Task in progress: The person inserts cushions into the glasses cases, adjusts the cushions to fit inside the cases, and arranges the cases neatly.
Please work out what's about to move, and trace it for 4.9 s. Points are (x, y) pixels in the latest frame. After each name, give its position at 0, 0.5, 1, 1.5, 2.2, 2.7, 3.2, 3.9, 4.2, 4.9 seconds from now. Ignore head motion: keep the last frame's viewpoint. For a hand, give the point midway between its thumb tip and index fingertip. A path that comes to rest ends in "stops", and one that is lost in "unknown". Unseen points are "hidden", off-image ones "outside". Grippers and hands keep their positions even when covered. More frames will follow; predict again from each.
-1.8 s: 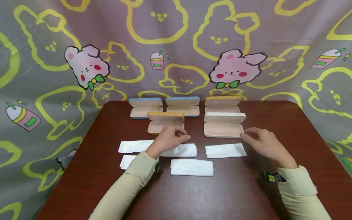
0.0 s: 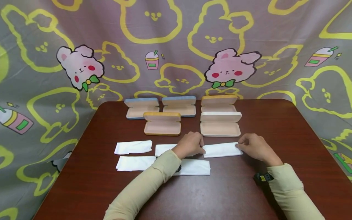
folded white cloth: (223, 150) (223, 150) (223, 150) (224, 150) (224, 148) (224, 144) (222, 138) (221, 131) (221, 129) (221, 128)
left hand: (203, 151) (205, 150) (203, 151) (207, 152) (210, 149) (209, 144) (208, 137) (207, 129) stops
right hand: (238, 146) (238, 146) (239, 144) (237, 144) (239, 145) (239, 143) (238, 136) (236, 130) (236, 128) (236, 126)

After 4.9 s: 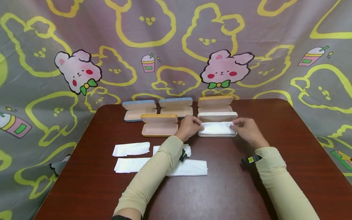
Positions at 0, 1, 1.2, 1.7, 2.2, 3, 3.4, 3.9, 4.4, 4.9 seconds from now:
left hand: (203, 127) (203, 129) (202, 128) (196, 124) (197, 119) (199, 119) (199, 120) (200, 122) (200, 127) (200, 129)
right hand: (232, 126) (232, 126) (232, 126) (237, 125) (238, 119) (235, 120) (235, 120) (235, 123) (235, 127) (236, 127)

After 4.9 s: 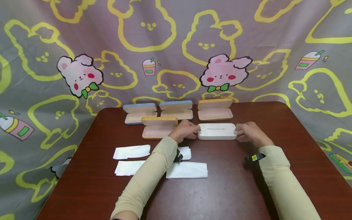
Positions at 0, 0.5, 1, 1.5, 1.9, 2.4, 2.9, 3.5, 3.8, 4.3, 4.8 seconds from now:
folded white cloth: (184, 153) (184, 153) (184, 153) (184, 153) (184, 153) (184, 153) (167, 152) (168, 153) (169, 153) (170, 151) (175, 146)
left hand: (200, 131) (196, 132) (190, 135) (182, 139) (177, 142) (169, 147) (162, 148) (159, 152) (158, 153) (160, 150) (165, 145)
right hand: (236, 129) (240, 128) (229, 132) (215, 135) (202, 139) (190, 144) (187, 148) (188, 151) (188, 151) (191, 149) (195, 144)

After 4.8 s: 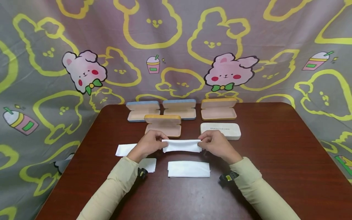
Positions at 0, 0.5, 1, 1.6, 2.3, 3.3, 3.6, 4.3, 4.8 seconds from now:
folded white cloth: (182, 145) (192, 140) (209, 132) (218, 122) (220, 114) stops
left hand: (168, 144) (178, 136) (194, 129) (203, 119) (207, 111) stops
right hand: (198, 143) (210, 139) (226, 131) (235, 120) (235, 112) stops

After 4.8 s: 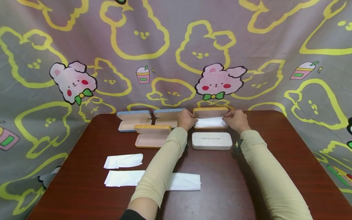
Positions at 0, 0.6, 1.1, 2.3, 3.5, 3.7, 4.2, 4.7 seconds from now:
left hand: (196, 119) (191, 114) (194, 113) (195, 121) (186, 129) (184, 130) (179, 143) (174, 160)
right hand: (225, 118) (231, 114) (228, 113) (228, 120) (225, 124) (221, 129) (211, 143) (202, 157)

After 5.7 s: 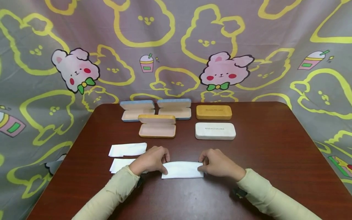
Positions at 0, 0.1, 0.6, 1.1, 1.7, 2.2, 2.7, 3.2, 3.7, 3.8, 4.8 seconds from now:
folded white cloth: (183, 170) (183, 170) (183, 170) (183, 171) (184, 166) (183, 164) (181, 157) (175, 148) (166, 140) (164, 138) (156, 129)
left hand: (167, 169) (166, 170) (167, 170) (167, 172) (168, 167) (168, 165) (166, 158) (161, 146) (152, 137) (151, 136) (142, 125)
right hand: (199, 167) (200, 168) (201, 167) (201, 166) (199, 161) (199, 163) (197, 156) (190, 147) (180, 139) (178, 138) (170, 129)

